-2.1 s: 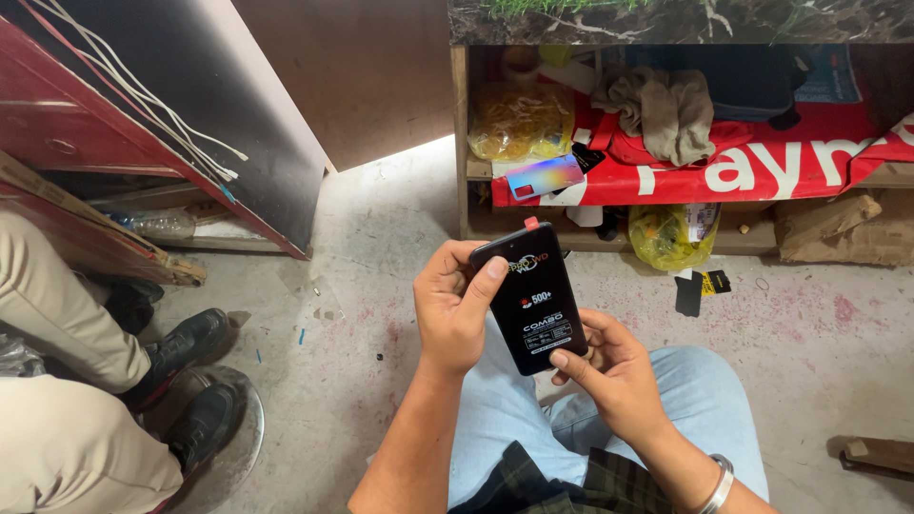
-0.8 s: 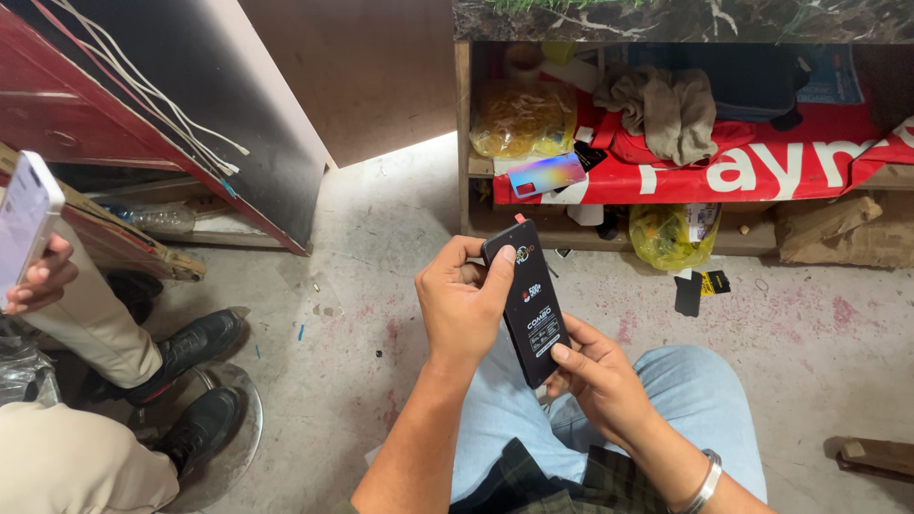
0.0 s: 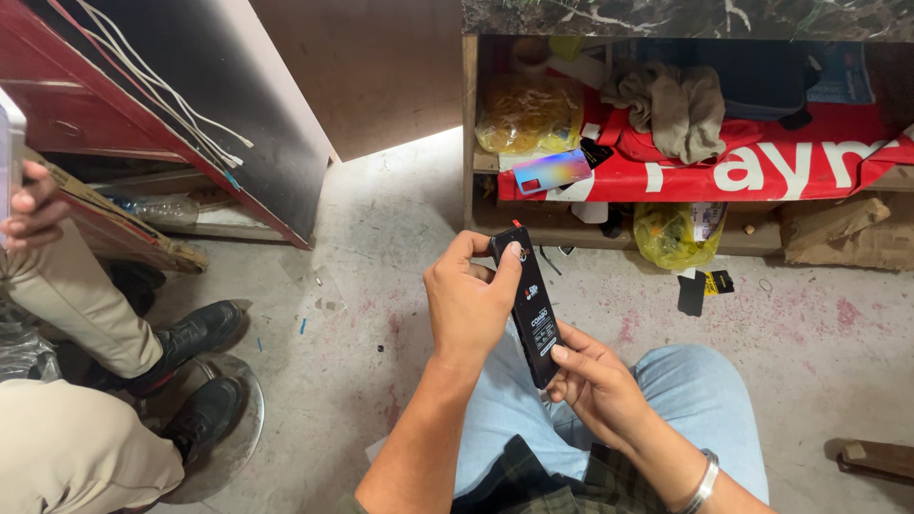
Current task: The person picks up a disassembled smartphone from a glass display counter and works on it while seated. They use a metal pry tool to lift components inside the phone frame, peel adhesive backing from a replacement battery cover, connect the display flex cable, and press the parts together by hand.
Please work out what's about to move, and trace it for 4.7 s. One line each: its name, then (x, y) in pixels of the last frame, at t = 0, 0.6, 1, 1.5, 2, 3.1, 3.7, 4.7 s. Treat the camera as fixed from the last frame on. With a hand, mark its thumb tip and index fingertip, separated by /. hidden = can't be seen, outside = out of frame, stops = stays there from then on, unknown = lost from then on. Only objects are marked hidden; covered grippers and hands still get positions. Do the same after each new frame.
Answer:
black replacement phone display with orange flex cable: (528, 307) (531, 304) (529, 303) (531, 302) (546, 298) (562, 306) (558, 304) (542, 300)
left hand: (513, 245)/(504, 255) (519, 249)/(506, 253) (513, 247)/(506, 253) (521, 251)/(506, 255) (532, 259)/(524, 258) (553, 290)/(537, 283) (545, 284)/(536, 274) (494, 240)/(503, 240)
right hand: (558, 350)/(533, 324) (559, 350)/(538, 319) (558, 349)/(538, 318) (557, 350)/(540, 316) (562, 349)/(559, 306) (569, 347)/(570, 317) (567, 350)/(567, 318) (575, 376)/(569, 316)

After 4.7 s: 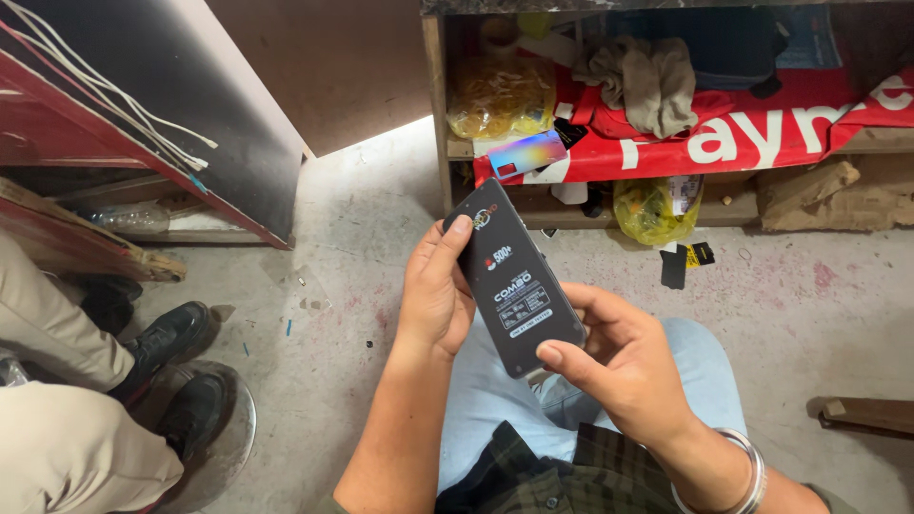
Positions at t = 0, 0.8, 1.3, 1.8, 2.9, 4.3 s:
black replacement phone display with orange flex cable: (513, 278) (503, 266) (512, 264) (523, 257) (527, 270) (510, 254)
black disassembled smartphone frame: hidden hidden (509, 275) (521, 269) (521, 278) (493, 262)
left hand: (462, 222)/(471, 221) (452, 237)/(429, 224) (438, 237)/(441, 229) (444, 234)/(448, 225) (442, 213)/(468, 221) (432, 215)/(461, 208)
right hand: (547, 352)/(540, 293) (572, 274)/(539, 263) (571, 275)/(545, 263) (583, 264)/(554, 251) (579, 310)/(543, 271) (548, 293)/(519, 246)

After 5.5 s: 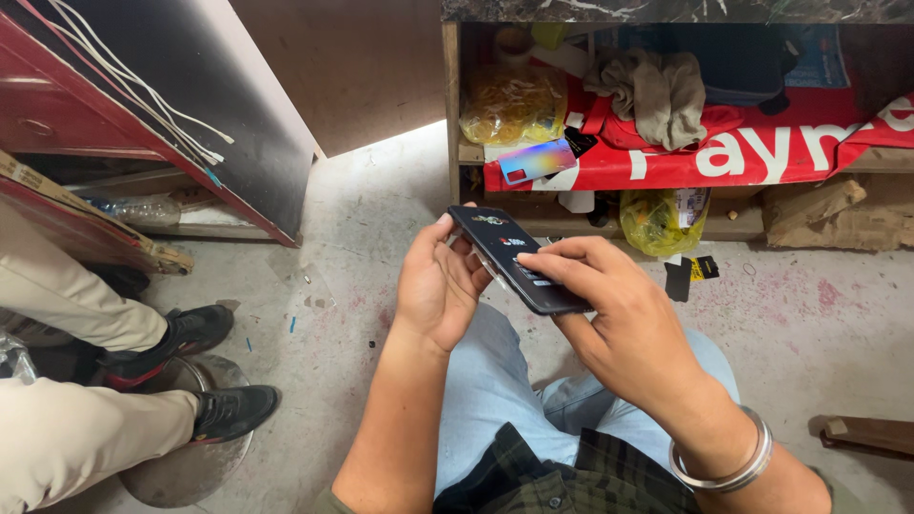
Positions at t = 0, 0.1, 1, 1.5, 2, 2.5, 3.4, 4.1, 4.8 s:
right hand: (556, 307)/(527, 259) (561, 311)/(530, 261) (516, 297)/(515, 244) (521, 301)/(518, 248) (516, 299)/(513, 248) (520, 301)/(514, 249) (525, 306)/(518, 252) (523, 302)/(519, 250) (519, 301)/(514, 247)

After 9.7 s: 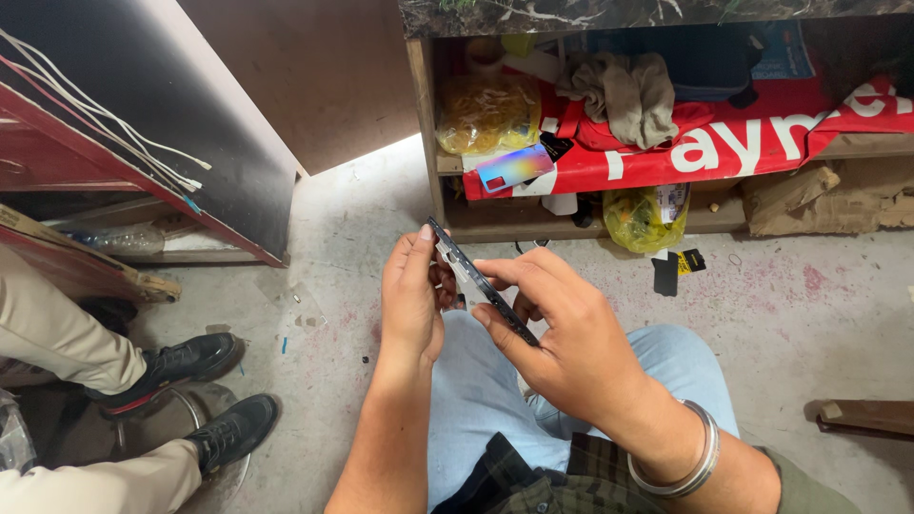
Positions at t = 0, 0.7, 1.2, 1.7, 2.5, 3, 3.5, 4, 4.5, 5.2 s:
black replacement phone display with orange flex cable: (486, 280) (484, 280) (483, 279) (483, 279) (483, 278) (476, 279) (485, 269) (489, 281) (490, 281) (511, 285)
black disassembled smartphone frame: (480, 284) (478, 284) (477, 283) (477, 283) (478, 282) (458, 283) (467, 280) (485, 282) (485, 282) (499, 289)
left hand: (422, 231)/(440, 245) (420, 231)/(438, 245) (419, 230)/(438, 244) (420, 230)/(437, 243) (420, 230)/(437, 243) (414, 226)/(431, 228) (440, 232)/(449, 199) (481, 261)/(457, 205) (491, 272)/(464, 212) (515, 284)/(489, 219)
right hand: (478, 317)/(476, 264) (476, 317)/(475, 263) (476, 317)/(474, 261) (477, 318)/(474, 262) (476, 314)/(474, 261) (489, 334)/(478, 277) (501, 332)/(493, 282) (505, 327)/(505, 287) (501, 333)/(503, 279) (502, 345)/(495, 268)

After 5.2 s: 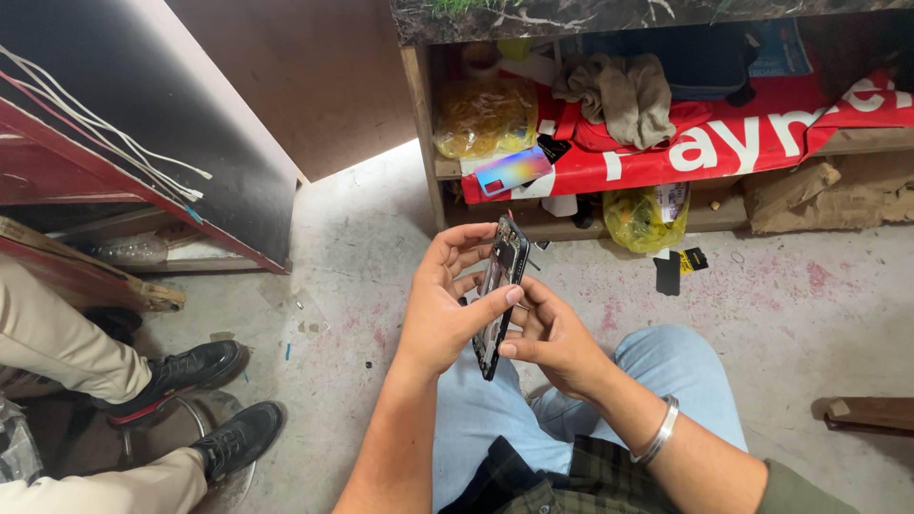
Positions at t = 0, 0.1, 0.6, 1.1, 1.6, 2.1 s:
black replacement phone display with orange flex cable: (511, 293) (511, 293) (518, 293) (526, 287) (600, 278) (678, 244)
black disassembled smartphone frame: (500, 297) (500, 297) (504, 296) (487, 286) (457, 278) (474, 275)
left hand: (515, 293)/(488, 230) (516, 294)/(489, 229) (520, 304)/(493, 230) (498, 292)/(468, 216) (453, 268)/(425, 204) (475, 278)/(451, 213)
right hand: (504, 351)/(496, 275) (505, 351)/(497, 275) (506, 354)/(501, 280) (519, 352)/(518, 276) (583, 349)/(586, 266) (648, 302)/(654, 227)

